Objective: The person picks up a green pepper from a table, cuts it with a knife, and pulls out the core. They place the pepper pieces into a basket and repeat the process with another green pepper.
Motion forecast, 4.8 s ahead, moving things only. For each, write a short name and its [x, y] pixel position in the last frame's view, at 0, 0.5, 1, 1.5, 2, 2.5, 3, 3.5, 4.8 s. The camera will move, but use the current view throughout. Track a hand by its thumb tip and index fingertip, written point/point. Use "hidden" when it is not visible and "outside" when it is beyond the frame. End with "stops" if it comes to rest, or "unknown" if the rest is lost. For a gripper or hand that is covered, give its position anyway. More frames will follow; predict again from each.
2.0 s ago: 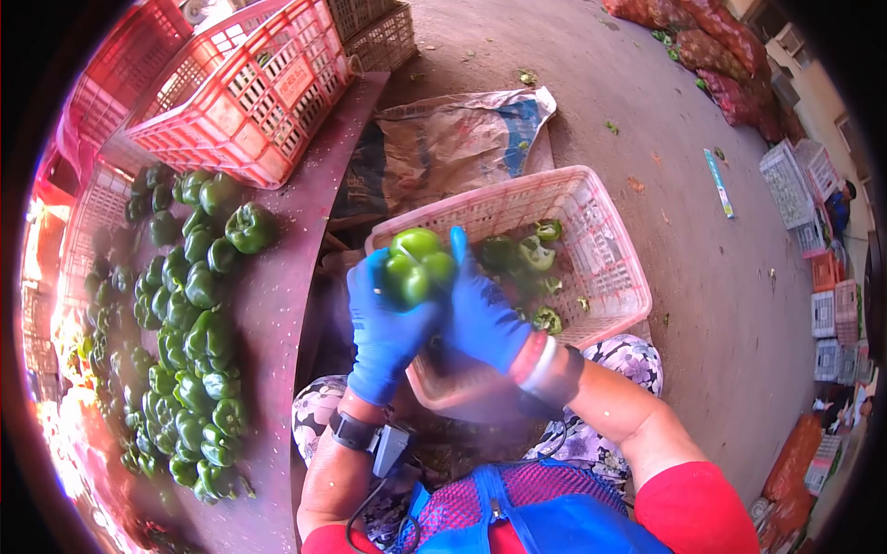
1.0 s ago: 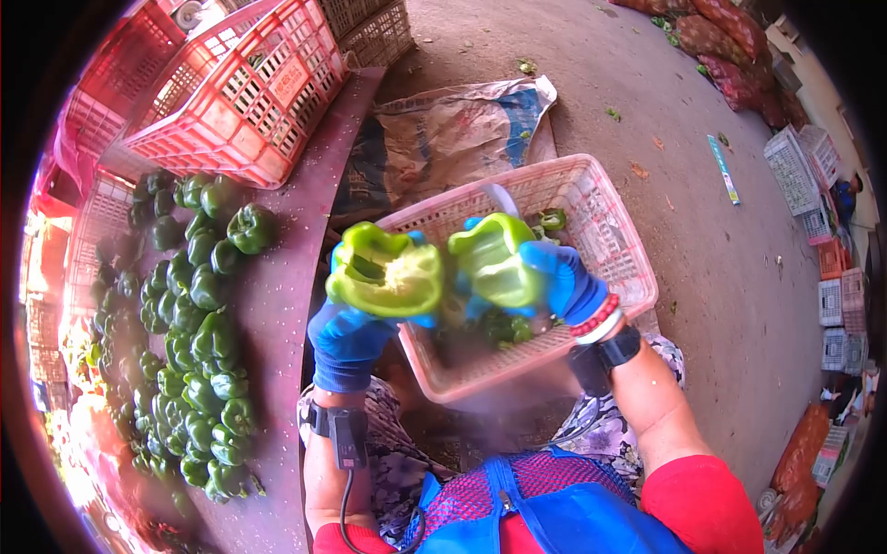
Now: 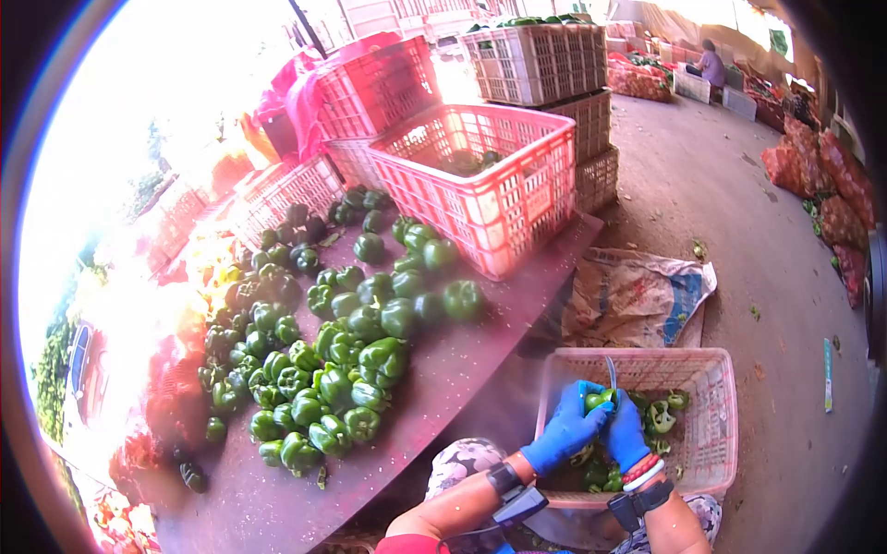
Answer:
curved knife with wooden handle: [613, 384] [618, 384] [639, 387] [660, 391] [680, 394] [652, 407] [652, 403] hidden hidden
green bell pepper: [599, 403] [594, 396] [605, 400] [612, 401] [654, 391] [629, 422] [626, 411] [586, 397] hidden
left hand: [606, 408]/[599, 391] [605, 394]/[599, 388] [618, 403]/[605, 389] [621, 402]/[613, 388] [610, 407]/[606, 380] [628, 427]/[632, 404] [626, 419]/[618, 426] [569, 398]/[563, 418] unknown
right hand: [595, 408]/[602, 402] [596, 410]/[605, 401] [601, 407]/[607, 404] [605, 410]/[618, 404] [671, 384]/[654, 384] [634, 414]/[630, 421] [640, 406]/[634, 403] [656, 400]/[656, 402] unknown

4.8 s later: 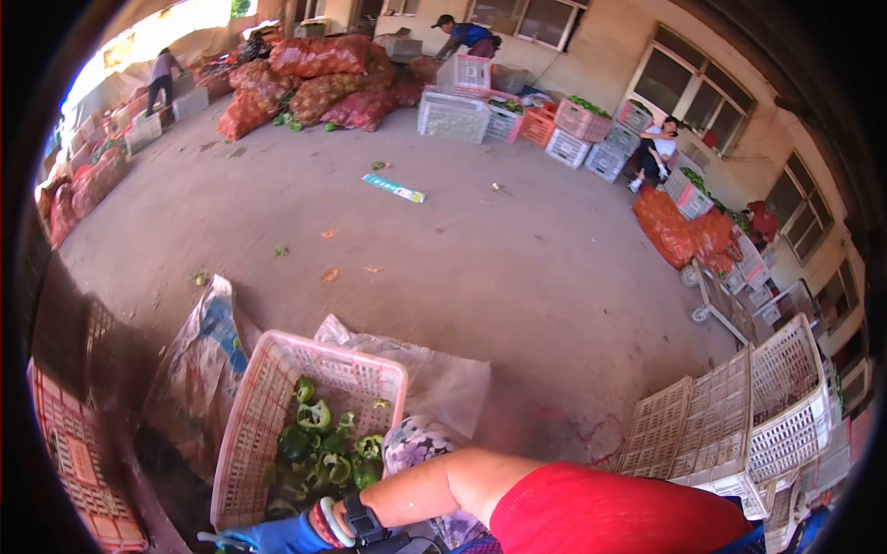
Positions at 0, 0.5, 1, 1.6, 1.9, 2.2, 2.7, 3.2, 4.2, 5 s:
curved knife with wooden handle: hidden hidden hidden [258, 528] [253, 533] [260, 519] [265, 527] [268, 527] [263, 504] [253, 509]
green bell pepper: hidden hidden [246, 528] [244, 519] [249, 520] [260, 514] [264, 514] [270, 519] [304, 536] [280, 529]

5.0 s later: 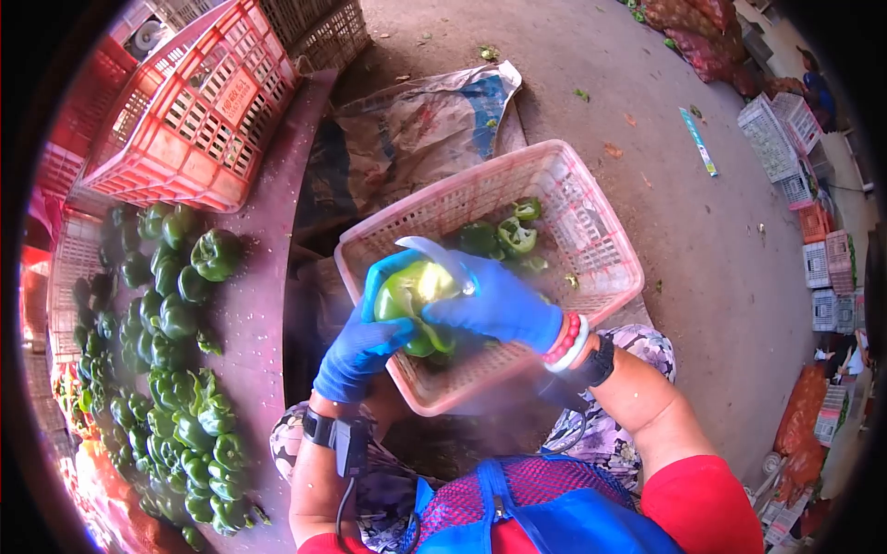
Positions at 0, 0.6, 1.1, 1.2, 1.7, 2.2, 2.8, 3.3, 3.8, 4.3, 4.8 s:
curved knife with wooden handle: [455, 271] [406, 259] [438, 236] [517, 210] [456, 259] [445, 298] [521, 210] [501, 260] [451, 274] [417, 273] [439, 298]
green bell pepper: [419, 302] [409, 279] [418, 276] [444, 302] [429, 270] [426, 299] [418, 297] [286, 357] hidden hidden hidden
green bell pepper: [215, 413] [215, 413] [215, 413] [215, 413] [215, 413] [215, 413] [215, 413] [215, 413] [215, 413] [203, 365] [388, 264]
left hand: [412, 326]/[416, 257] [412, 284]/[393, 258] [435, 298]/[410, 248] [457, 321]/[432, 260] [419, 278]/[424, 257] [424, 280]/[444, 282] [402, 266]/[420, 259] [294, 374]/[299, 334] [221, 454]/[185, 444] [224, 387]/[182, 354] [398, 300]/[387, 255]
right hand: [425, 313]/[420, 256] [414, 297]/[430, 269] [439, 257]/[452, 256] [487, 217]/[492, 239] [439, 290]/[442, 269] [442, 299]/[438, 283] [478, 225]/[481, 218] [492, 209]/[484, 224] [438, 272]/[417, 266] [403, 303]/[391, 295] [412, 318]/[404, 282]

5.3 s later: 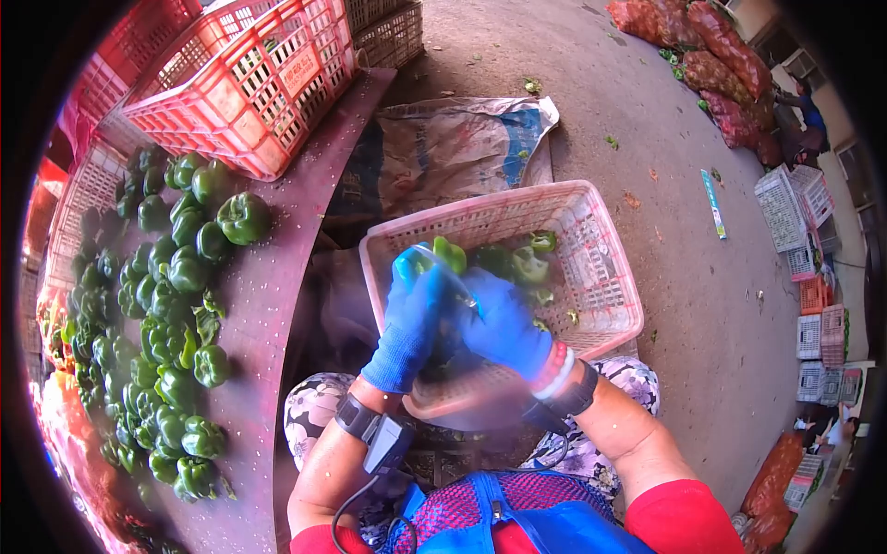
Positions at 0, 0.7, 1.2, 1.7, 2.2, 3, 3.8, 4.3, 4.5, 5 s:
curved knife with wooden handle: [456, 284] [508, 237] [479, 273] [464, 296] [425, 292] [440, 304] [493, 264] [503, 249] [490, 255] [453, 286]
green bell pepper: [443, 259] [472, 260] [338, 328] hidden hidden hidden hidden hidden hidden hidden
green bell pepper: [211, 366] [211, 366] [211, 366] [211, 366] [222, 350] [425, 298] [441, 331] [458, 301] [462, 290] [421, 302]
left hand: [440, 277]/[435, 251] [446, 281]/[431, 244] [338, 344]/[340, 332] [270, 503]/[255, 495] [300, 336]/[287, 302] [433, 313]/[419, 282] [416, 338]/[433, 299] [433, 293]/[437, 278] [439, 297]/[446, 298] [435, 307]/[440, 303]
right hand: [447, 304]/[445, 284] [485, 247]/[471, 257] [457, 308]/[460, 310] [463, 323]/[470, 311] [406, 326]/[393, 291] [453, 315]/[454, 245] [476, 292]/[436, 275] [489, 253]/[465, 266] [469, 269]/[451, 277] [430, 311]/[425, 253]

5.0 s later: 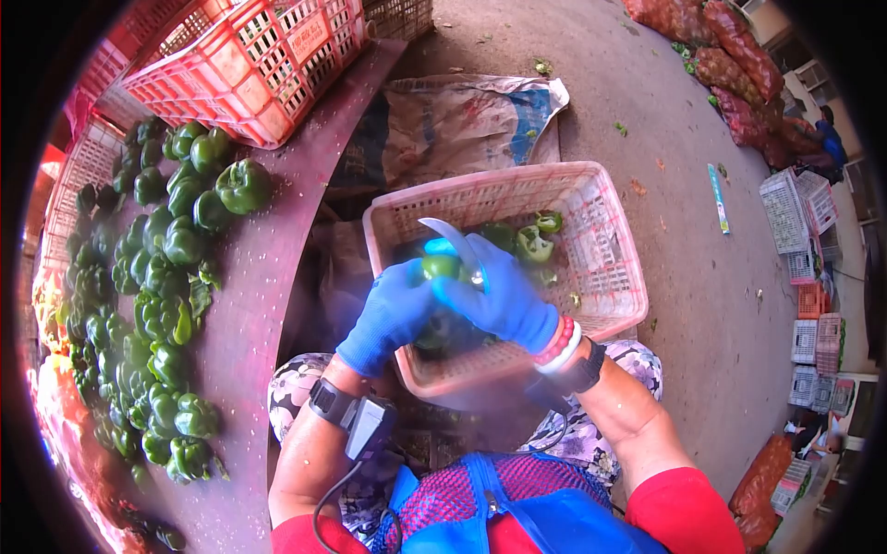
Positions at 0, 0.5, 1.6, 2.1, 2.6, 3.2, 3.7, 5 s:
curved knife with wooden handle: [466, 258] [486, 212] [484, 238] [471, 251] [488, 230] [484, 240] [489, 257] [440, 293]
green bell pepper: [442, 269] [453, 246] [461, 254] [437, 265] [454, 256] [445, 270] hidden hidden
broken green pepper piece: [200, 295] [200, 295] [200, 295] [200, 295] [200, 295] [200, 295] [200, 295] [407, 290]
left hand: [444, 280]/[448, 277] [435, 288]/[444, 265] [447, 275]/[436, 251] [422, 268]/[416, 261] [418, 237]/[415, 241] [403, 238]/[421, 236] [230, 475]/[244, 485] [424, 314]/[428, 302]
right hand: [440, 284]/[437, 222] [480, 214]/[438, 224] [457, 266]/[457, 242] [451, 248]/[429, 240] [483, 228]/[455, 233] [477, 238]/[454, 256] [471, 262]/[465, 262] [424, 311]/[406, 282]

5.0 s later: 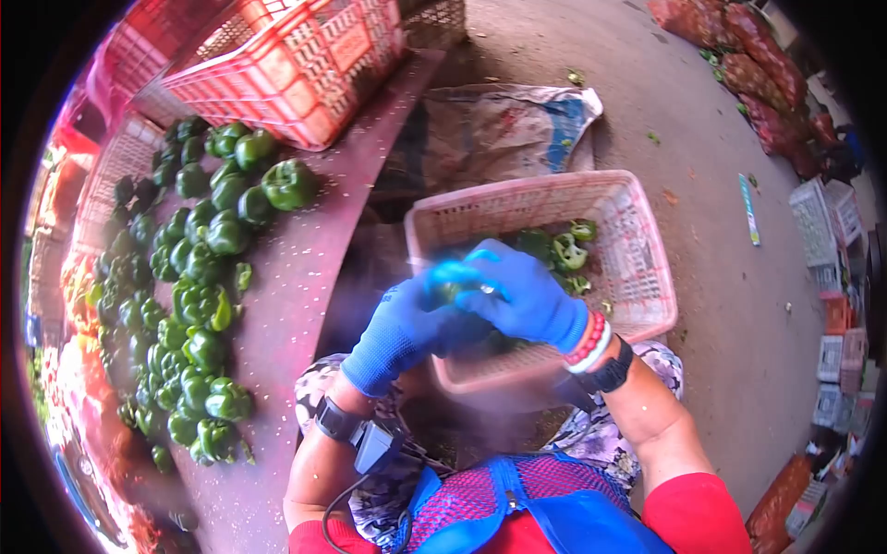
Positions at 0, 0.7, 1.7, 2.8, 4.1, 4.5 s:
curved knife with wooden handle: [478, 287] [520, 236] [546, 226] [524, 229] [538, 234] [552, 261]
broken green pepper piece: [446, 287] [482, 281] [494, 253] [489, 261] [425, 268] hidden
left hand: [463, 307]/[467, 296] [466, 254]/[480, 245] [441, 227]/[464, 237] [507, 271]/[499, 252] [426, 295]/[429, 271] [270, 419]/[252, 402]
right hand: [463, 303]/[448, 276] [504, 248]/[493, 251] [513, 240]/[516, 242] [503, 242]/[494, 252] [527, 244]/[501, 246] [541, 241]/[529, 248]

